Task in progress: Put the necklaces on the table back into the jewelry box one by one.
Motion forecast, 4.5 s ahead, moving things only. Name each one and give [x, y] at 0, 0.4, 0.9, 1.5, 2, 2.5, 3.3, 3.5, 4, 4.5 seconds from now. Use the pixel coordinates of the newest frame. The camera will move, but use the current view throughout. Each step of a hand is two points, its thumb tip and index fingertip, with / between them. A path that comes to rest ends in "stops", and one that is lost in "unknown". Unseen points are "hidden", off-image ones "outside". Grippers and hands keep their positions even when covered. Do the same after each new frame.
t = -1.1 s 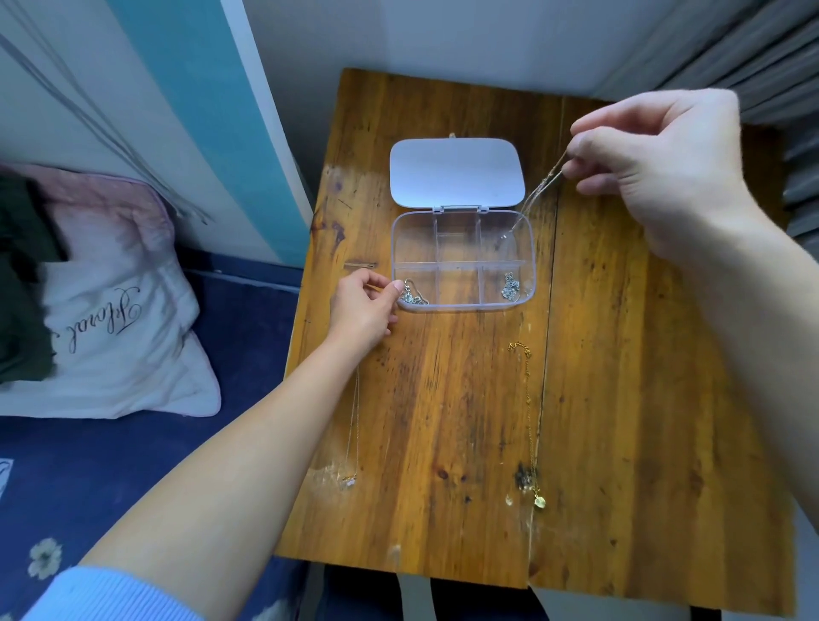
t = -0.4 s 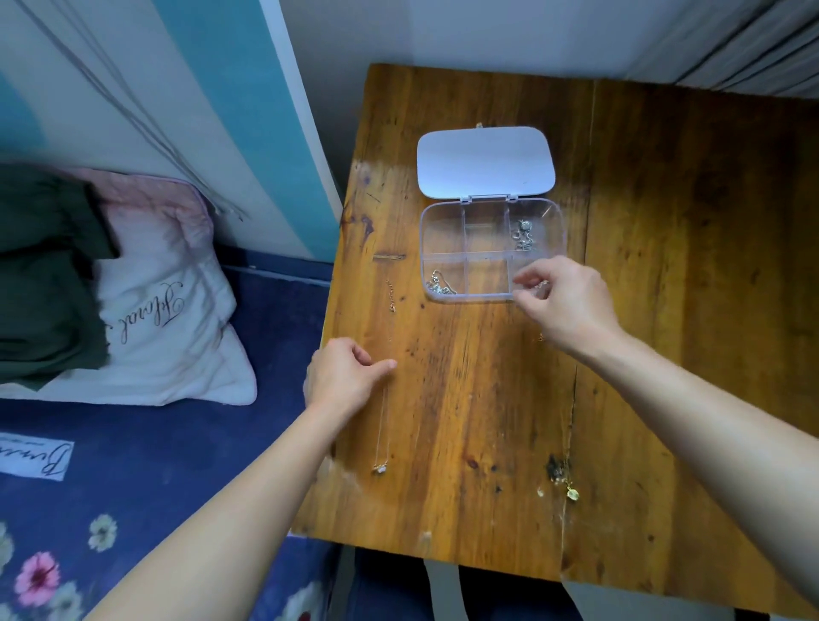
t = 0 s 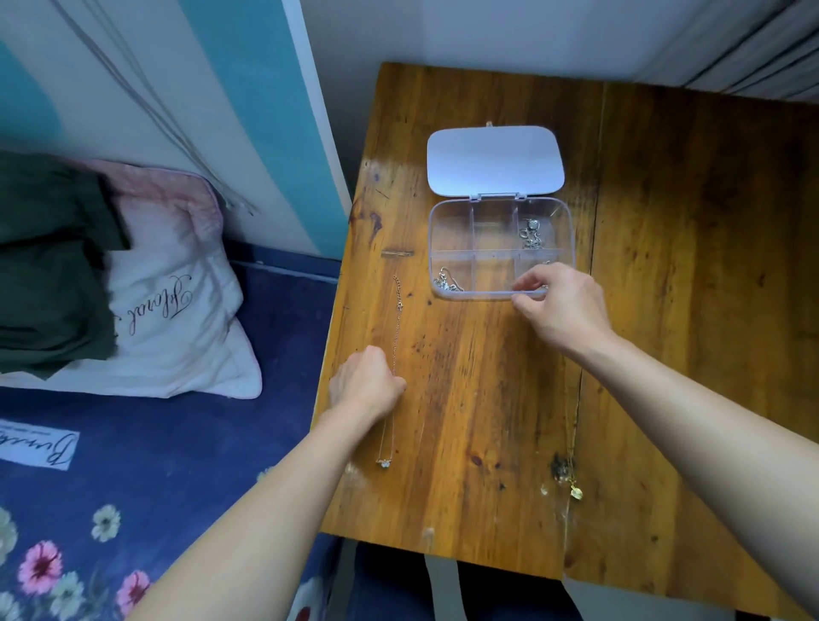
thin necklace with silver pendant: [392, 384] [422, 298] [471, 212] [459, 242] stops
gold pendant necklace: [569, 433] [569, 433] [569, 433] [569, 433] [569, 433] [566, 417] [724, 431] [808, 441] outside [778, 489]
left hand: [398, 375]/[389, 380] [415, 305]/[409, 313] [471, 184]/[468, 171] [444, 223]/[450, 220] [490, 277]/[492, 274] [564, 345]/[553, 326] [671, 331]/[676, 336] [773, 325]/[777, 329] outside [720, 271]/[712, 266]
right hand: [514, 293]/[513, 289] [515, 295]/[515, 290] [513, 296]/[513, 288] [515, 294]/[515, 286] [584, 324]/[586, 325] [560, 494]/[575, 495] [748, 525]/[747, 525] [801, 533]/[814, 532] [791, 526]/[803, 549] [739, 398]/[744, 406]

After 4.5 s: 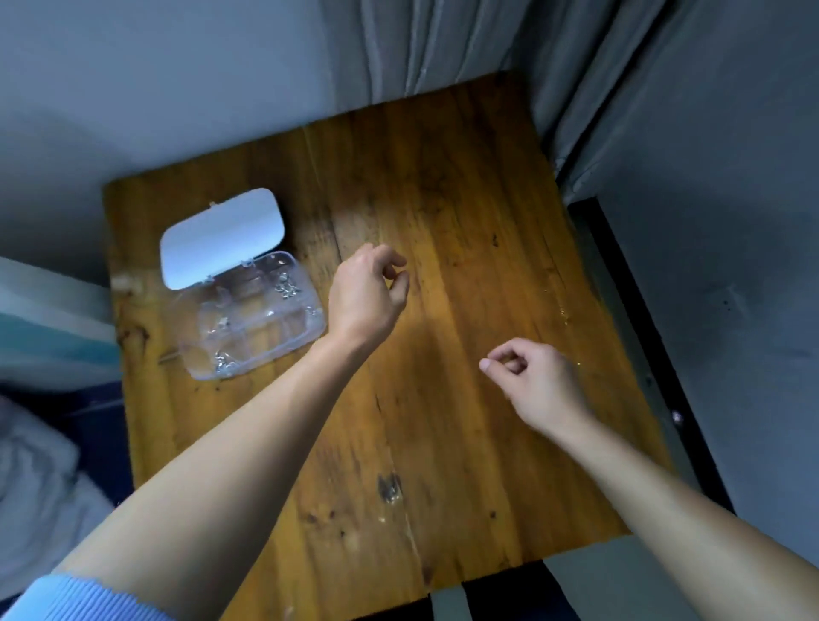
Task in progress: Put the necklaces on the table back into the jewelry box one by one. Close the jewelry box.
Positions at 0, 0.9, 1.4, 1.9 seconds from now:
clear jewelry box with white lid: [243, 292] [248, 290] [244, 314] [243, 315]
left hand: [405, 266]/[404, 262] [183, 336]/[183, 326] [179, 337]/[185, 329] [174, 335]/[188, 334]
right hand: [481, 362]/[488, 368] [275, 222]/[286, 211] [278, 268]/[278, 248] [301, 307]/[296, 284]

